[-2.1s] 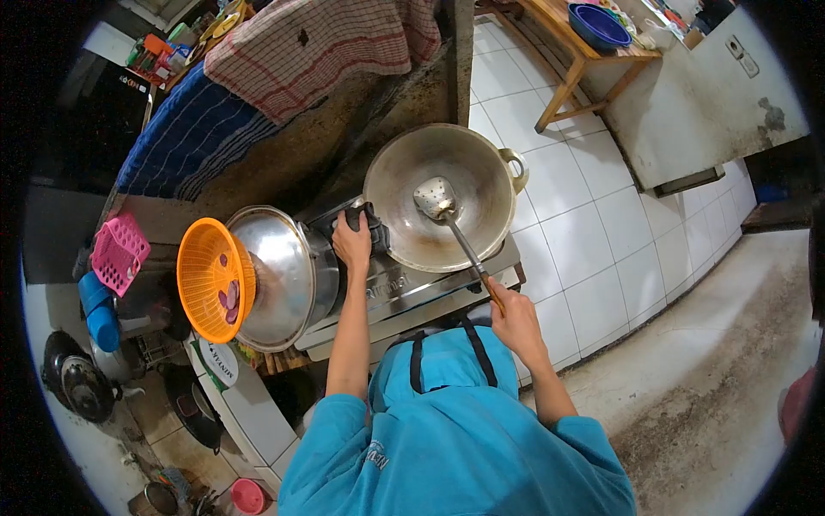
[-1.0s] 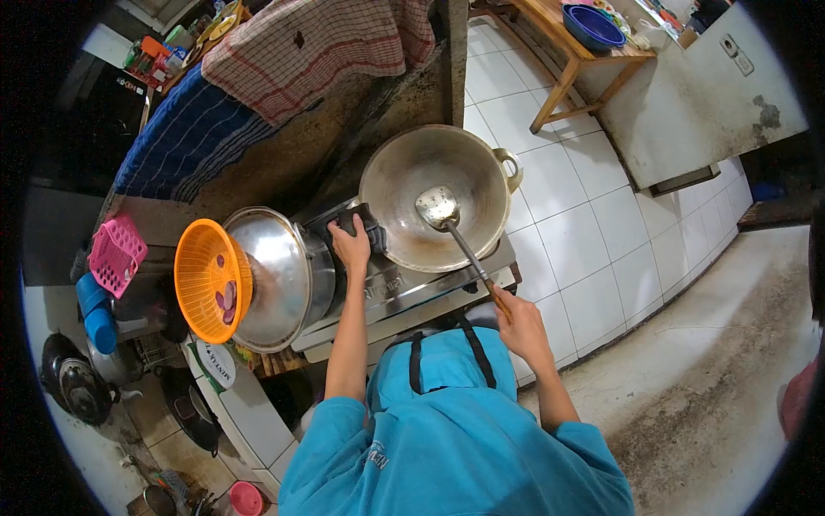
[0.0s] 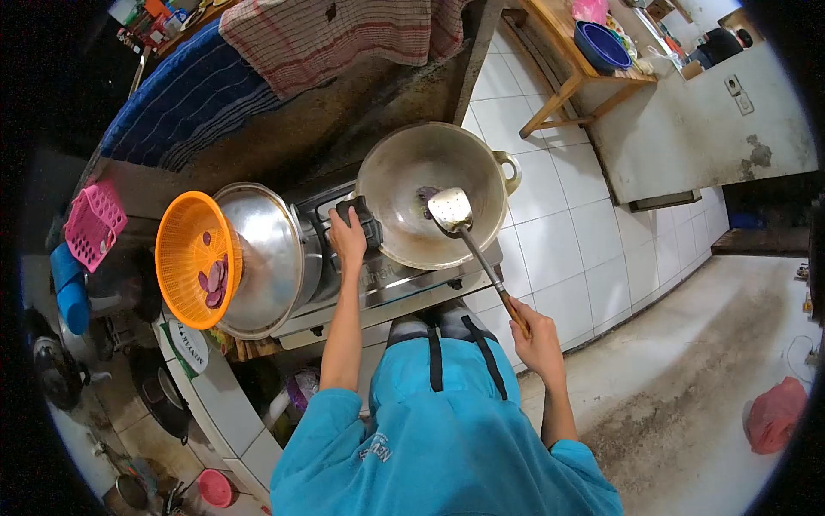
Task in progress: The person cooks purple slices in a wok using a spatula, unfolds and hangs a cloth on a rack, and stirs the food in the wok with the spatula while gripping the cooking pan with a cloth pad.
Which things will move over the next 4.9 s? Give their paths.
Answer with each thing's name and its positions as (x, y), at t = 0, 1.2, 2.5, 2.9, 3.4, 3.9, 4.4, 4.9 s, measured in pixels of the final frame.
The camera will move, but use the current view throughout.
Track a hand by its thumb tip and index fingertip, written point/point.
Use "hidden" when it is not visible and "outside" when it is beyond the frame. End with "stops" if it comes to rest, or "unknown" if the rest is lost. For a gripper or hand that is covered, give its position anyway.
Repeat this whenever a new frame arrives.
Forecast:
metal spatula with wooden handle: (477, 254) (472, 229) (505, 205) (496, 202) (502, 208) stops
right hand: (515, 323)/(514, 301) (523, 292)/(515, 268) (580, 215)/(558, 205) (576, 213)/(554, 202) (578, 216)/(556, 205) (575, 214)/(555, 204) stops

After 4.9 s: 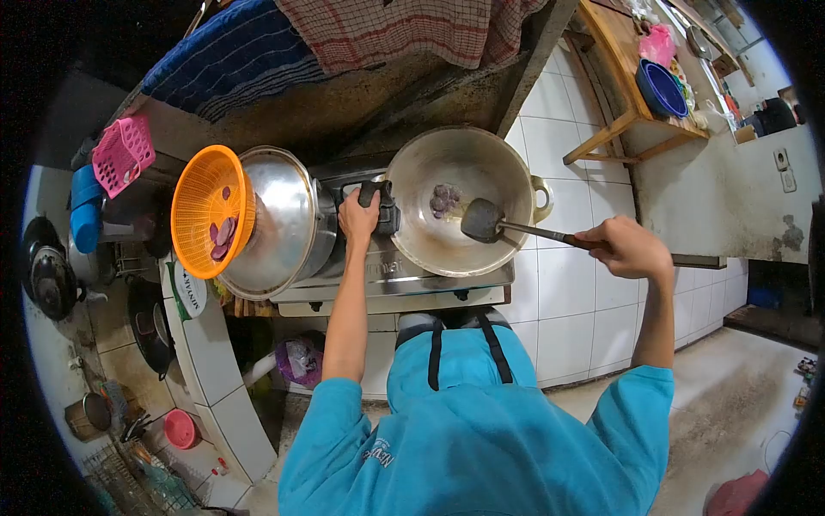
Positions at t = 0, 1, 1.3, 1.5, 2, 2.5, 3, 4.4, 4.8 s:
right hand: (595, 250)/(576, 234) (586, 283)/(571, 265) (586, 269)/(570, 251) (588, 266)/(574, 251) (591, 261)/(574, 245) (589, 261)/(572, 244) (588, 266)/(573, 248) (586, 263)/(572, 247) (593, 264)/(575, 247)

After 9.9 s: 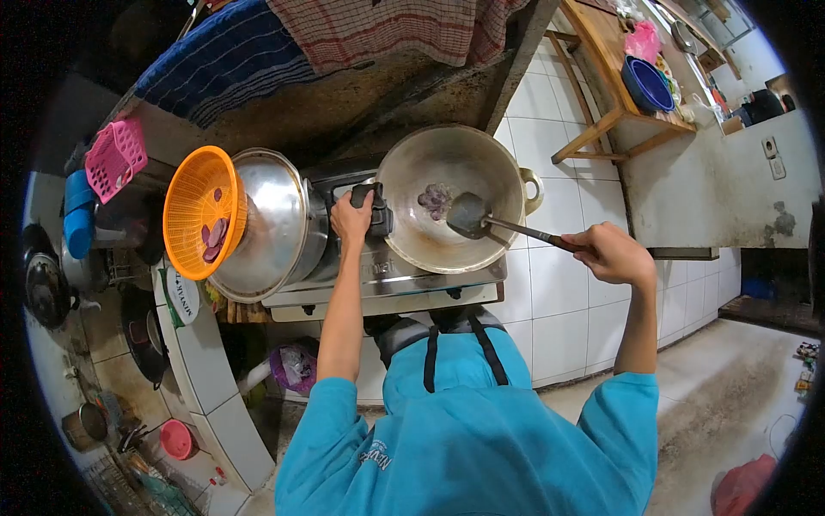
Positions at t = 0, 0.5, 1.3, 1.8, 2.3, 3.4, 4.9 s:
metal spatula with wooden handle: (511, 226) (508, 232) (512, 230) (506, 226) (507, 227) (508, 225) (469, 243)
dark cloth pad: (374, 208) (374, 208) (373, 210) (372, 209) (372, 209) (371, 209) (332, 303)
left hand: (372, 192)/(354, 194) (371, 192)/(354, 194) (371, 192)/(352, 195) (371, 192)/(353, 197) (375, 193)/(352, 194) (368, 190)/(350, 194) (306, 311)/(315, 300)
right hand: (579, 255)/(564, 238) (581, 258)/(564, 241) (580, 251)/(564, 238) (579, 248)/(563, 233) (578, 249)/(564, 235) (580, 250)/(566, 239) (494, 274)/(495, 258)

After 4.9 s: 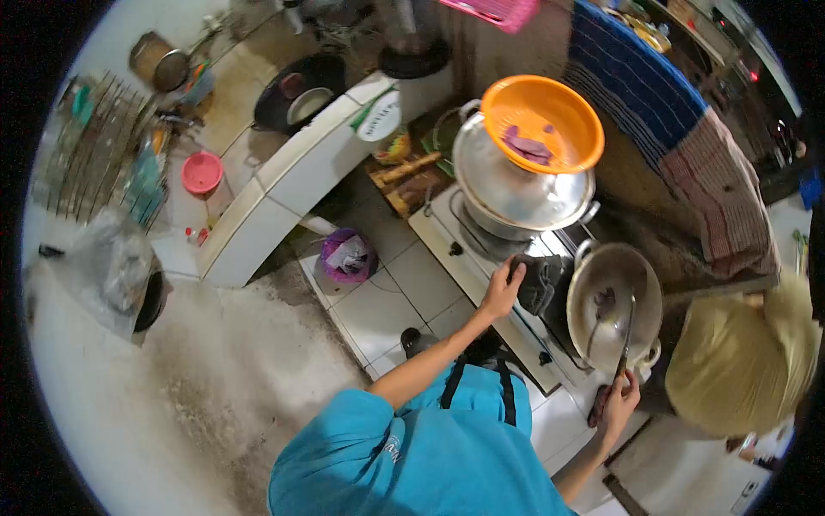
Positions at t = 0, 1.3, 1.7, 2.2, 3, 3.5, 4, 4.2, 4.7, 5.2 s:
metal spatula with wooden handle: (627, 346) (639, 358) (647, 367) (652, 368) (653, 359) stops
dark cloth pad: (539, 281) (528, 279) (549, 260) (560, 256) (584, 254) stops
left hand: (523, 264)/(524, 264) (509, 262)/(522, 270) (543, 244)/(555, 247) (561, 234)/(552, 238) (602, 247)/(585, 238) (604, 240)/(589, 223) (605, 246)/(591, 227) stops
right hand: (620, 376)/(625, 368) (626, 421)/(636, 406) (655, 430)/(658, 412) (659, 429)/(661, 412) (664, 412)/(665, 396) (669, 405)/(670, 390) stops

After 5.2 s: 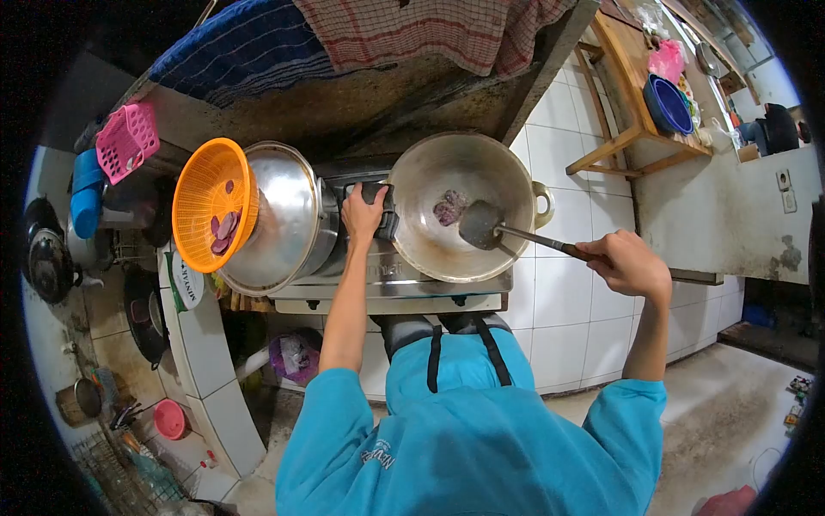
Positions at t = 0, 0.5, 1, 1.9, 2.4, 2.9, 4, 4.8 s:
metal spatula with wooden handle: (521, 235) (521, 237) (520, 236) (515, 232) (517, 233) (522, 233) (507, 260) (520, 250)
left hand: (387, 187)/(361, 183) (386, 187)/(361, 183) (386, 187)/(361, 183) (387, 188)/(360, 184) (387, 187)/(361, 183) (388, 188)/(361, 186) (356, 198)/(343, 197) (375, 195)/(355, 194)
right hand: (595, 263)/(581, 249) (595, 265)/(581, 248) (593, 267)/(578, 250) (590, 266)/(577, 250) (591, 266)/(578, 251) (593, 265)/(580, 247) (560, 314)/(560, 304) (573, 311)/(570, 295)

